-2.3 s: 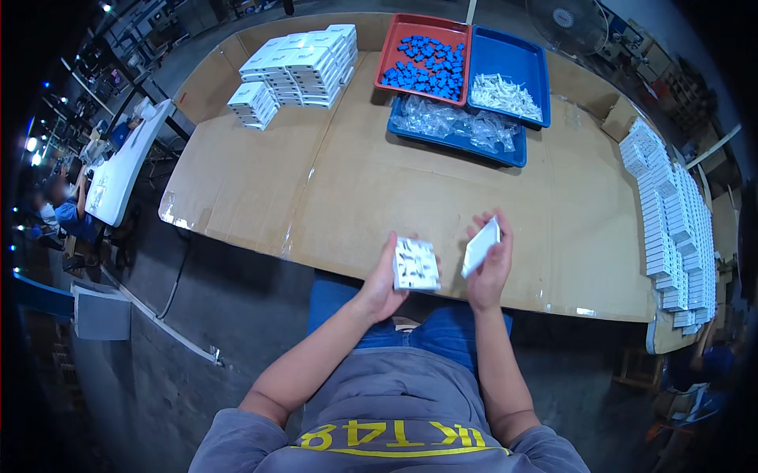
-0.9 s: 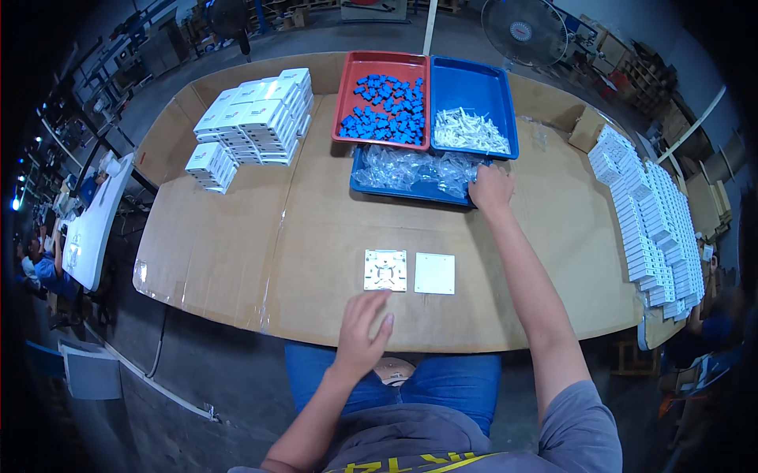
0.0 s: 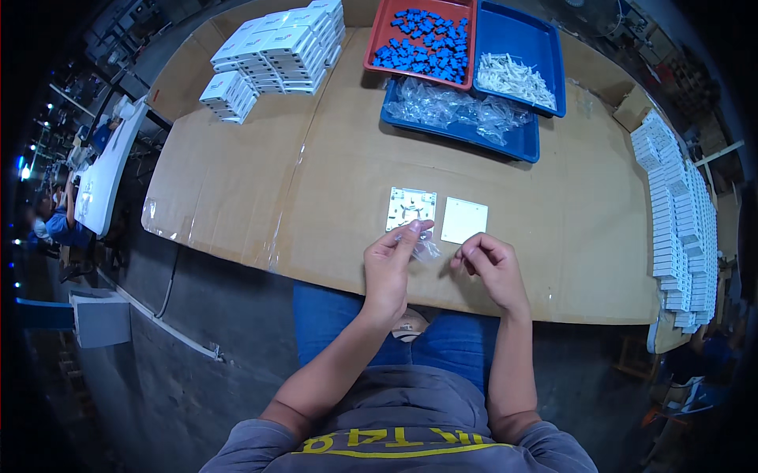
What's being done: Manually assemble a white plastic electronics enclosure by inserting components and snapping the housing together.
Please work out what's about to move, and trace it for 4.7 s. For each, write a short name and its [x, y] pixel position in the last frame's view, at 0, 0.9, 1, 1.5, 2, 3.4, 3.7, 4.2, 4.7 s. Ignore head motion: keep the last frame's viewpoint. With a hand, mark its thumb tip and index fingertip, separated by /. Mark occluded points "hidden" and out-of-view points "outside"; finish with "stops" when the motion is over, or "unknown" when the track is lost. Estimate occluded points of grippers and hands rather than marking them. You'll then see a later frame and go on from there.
small clear zip bag: [424, 242] [417, 244] [419, 241] [425, 247] [415, 271] [425, 289] [418, 287] [419, 285] [422, 279]
left hand: [416, 226]/[428, 226] [395, 222]/[412, 221] [402, 226]/[420, 223] [412, 240]/[415, 231] [421, 266]/[415, 263] [428, 262]/[445, 282] [420, 258]/[442, 278] [417, 253]/[443, 270] [423, 251]/[449, 266]
right hand: [461, 251]/[457, 252] [417, 251]/[406, 258] [424, 248]/[410, 255] [440, 247]/[440, 231] [443, 265]/[436, 253] [438, 277]/[415, 270] [470, 247]/[459, 249] [539, 105]/[537, 106] [541, 88]/[537, 87]

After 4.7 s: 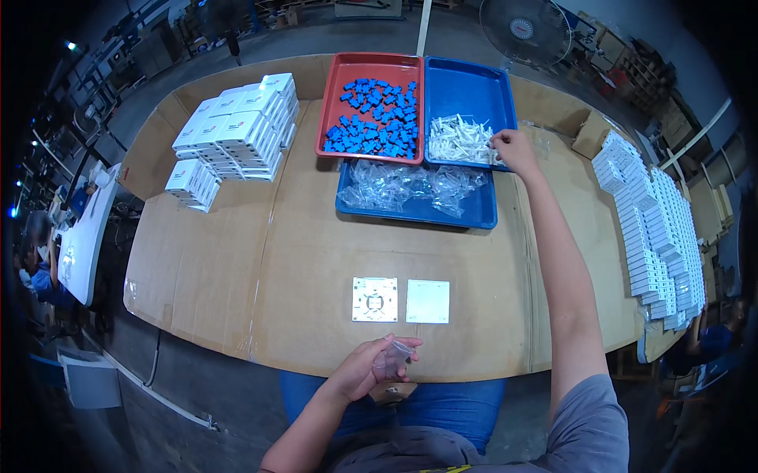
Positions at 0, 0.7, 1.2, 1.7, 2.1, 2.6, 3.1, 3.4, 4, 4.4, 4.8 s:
small clear zip bag: [392, 359] [405, 356] [397, 357] [396, 338] [399, 360] [395, 370] [394, 366] [404, 364] [416, 390] [416, 385] [415, 378]
small metal screw: hidden hidden [482, 114] [438, 311] [409, 350] hidden hidden hidden hidden hidden hidden
left hand: [389, 335]/[417, 343] [406, 337]/[430, 345] [394, 334]/[421, 337] [384, 318]/[415, 318] [389, 339]/[418, 342] [387, 347]/[414, 346] [387, 344]/[413, 341] [393, 348]/[422, 347] [411, 375]/[436, 379] [413, 372]/[436, 378] [410, 366]/[434, 367]
right hand: [494, 142]/[490, 142] [484, 129]/[490, 122] [490, 106]/[485, 108] [441, 305]/[440, 297] [418, 349]/[419, 340] [396, 360]/[393, 359] [394, 360]/[389, 357] [447, 231]/[440, 235] [489, 125]/[485, 122] [476, 126]/[473, 120] [518, 92]/[509, 83]

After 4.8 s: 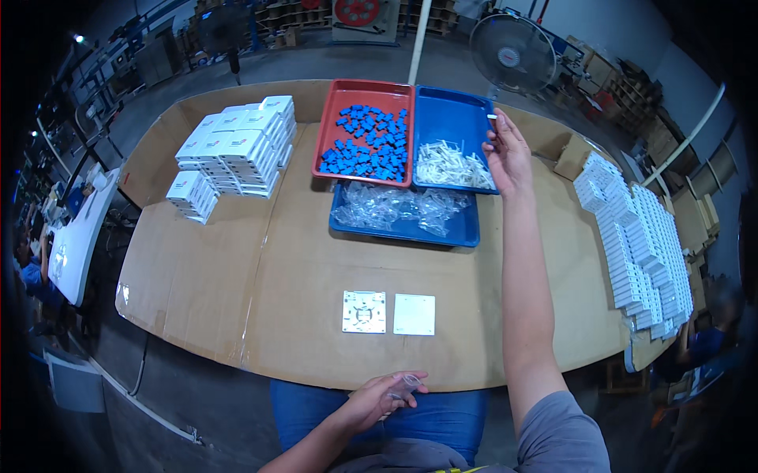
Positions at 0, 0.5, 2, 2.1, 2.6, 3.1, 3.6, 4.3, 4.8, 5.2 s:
small clear zip bag: [404, 387] [396, 369] [390, 378] [389, 381] [387, 377] [388, 372] [396, 378] stops
white plastic wall plug: [493, 116] [476, 217] [386, 383] [385, 386] [384, 383] [383, 382] [390, 385] stops
left hand: [399, 375]/[422, 377] [381, 354]/[409, 354] [379, 363]/[403, 362] [379, 363]/[402, 363] [380, 360]/[401, 358] [375, 357]/[405, 358] [389, 364]/[415, 364] [393, 364]/[417, 365] stops
right hand: [502, 118]/[494, 110] [482, 218]/[481, 205] [393, 371]/[383, 370] [389, 373]/[382, 373] [390, 370]/[381, 370] [444, 234]/[437, 233] [456, 166]/[450, 163] [457, 171]/[455, 169] [454, 167]/[454, 164] [452, 162]/[453, 155]

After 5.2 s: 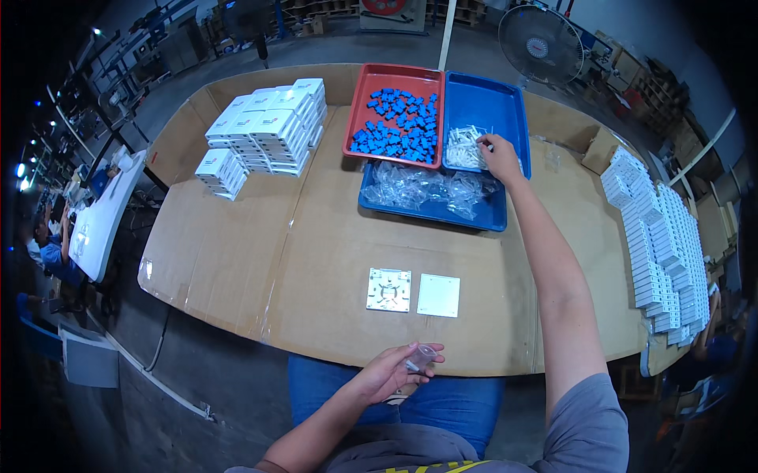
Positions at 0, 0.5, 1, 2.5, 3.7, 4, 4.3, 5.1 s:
small clear zip bag: [419, 358] [421, 365] [410, 338] [417, 359] [411, 351] [413, 355] stops
white plastic wall plug: [412, 365] [413, 373] [405, 349] [411, 367] [404, 359] [406, 362] stops
small metal screw: hidden [508, 126] [450, 302] hidden hidden hidden hidden hidden
left hand: [415, 343]/[439, 347] [414, 350]/[437, 355] [395, 323]/[423, 324] [407, 342]/[429, 345] [399, 336]/[425, 341] [405, 342]/[429, 342] [407, 346]/[430, 346] [407, 348]/[429, 348]
right hand: [480, 147]/[480, 141] [517, 131]/[511, 121] [454, 302]/[456, 296] [420, 347]/[410, 351] [442, 295]/[432, 299] [491, 170]/[486, 166] [493, 141]/[487, 134] [507, 118]/[502, 109]

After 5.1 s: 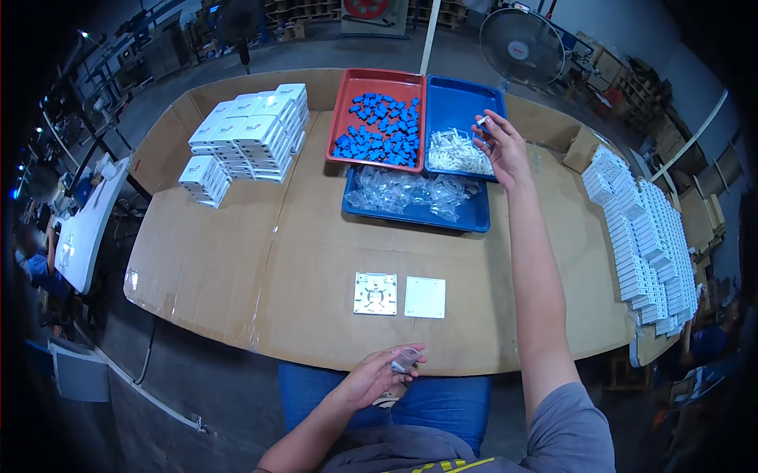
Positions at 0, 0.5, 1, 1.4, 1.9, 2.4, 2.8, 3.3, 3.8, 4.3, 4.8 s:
small clear zip bag: [405, 359] [386, 329] [397, 341] [401, 349] [397, 351] [400, 351] [400, 352] [404, 355] [406, 363] [408, 357] [402, 353]
white plastic wall plug: [398, 367] [384, 341] [393, 351] [394, 357] hidden hidden hidden hidden hidden hidden hidden
white plastic wall plug: [482, 121] [457, 273] [432, 318] [411, 336] [397, 355] hidden hidden hidden hidden hidden hidden
thin clear plastic tube: hidden hidden hidden hidden hidden hidden hidden hidden hidden [481, 136] [498, 153]
left hand: [397, 349]/[419, 348] [370, 319]/[394, 314] [383, 327]/[407, 323] [390, 333]/[413, 335] [389, 335]/[411, 341] [391, 335]/[412, 340] [391, 337]/[411, 339] [394, 340]/[418, 342] [402, 351]/[422, 350] [401, 345]/[424, 346] [393, 340]/[415, 337]
right hand: [490, 120]/[486, 111] [458, 274]/[452, 266] [437, 321]/[436, 314] [421, 331]/[418, 327] [410, 342]/[401, 343] [404, 339]/[397, 345] [403, 340]/[393, 344] [471, 191]/[468, 187] [475, 161]/[473, 161] [485, 145]/[484, 146] [500, 169]/[492, 167]

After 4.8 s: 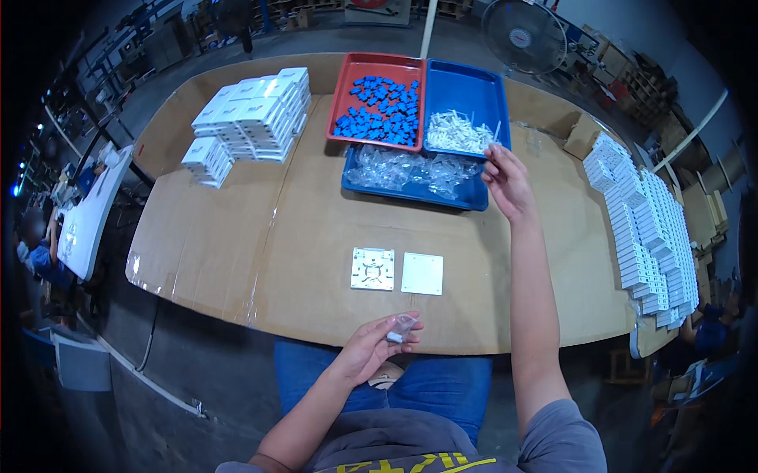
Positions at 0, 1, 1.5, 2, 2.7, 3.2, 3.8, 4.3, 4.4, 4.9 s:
small clear zip bag: [400, 329] [404, 328] [398, 329] [397, 322] [397, 310] stops
thin clear plastic tube: [496, 134] [411, 317] hidden hidden hidden hidden hidden hidden hidden hidden
left hand: [391, 314]/[413, 313] [395, 312]/[419, 318] [393, 314]/[413, 320] [392, 316]/[411, 316] [392, 311]/[399, 306] [384, 305]/[390, 299] [378, 302]/[385, 301] [378, 304]/[384, 303] [379, 303]/[383, 302] [387, 308]/[387, 301]
right hand: [499, 149]/[490, 147] [418, 315]/[416, 311] [408, 322]/[406, 323] [409, 318]/[405, 316] [406, 312]/[407, 303] [404, 305]/[403, 296] [400, 301]/[400, 297] [404, 302]/[403, 298] [403, 301]/[402, 297] [396, 307]/[395, 301]

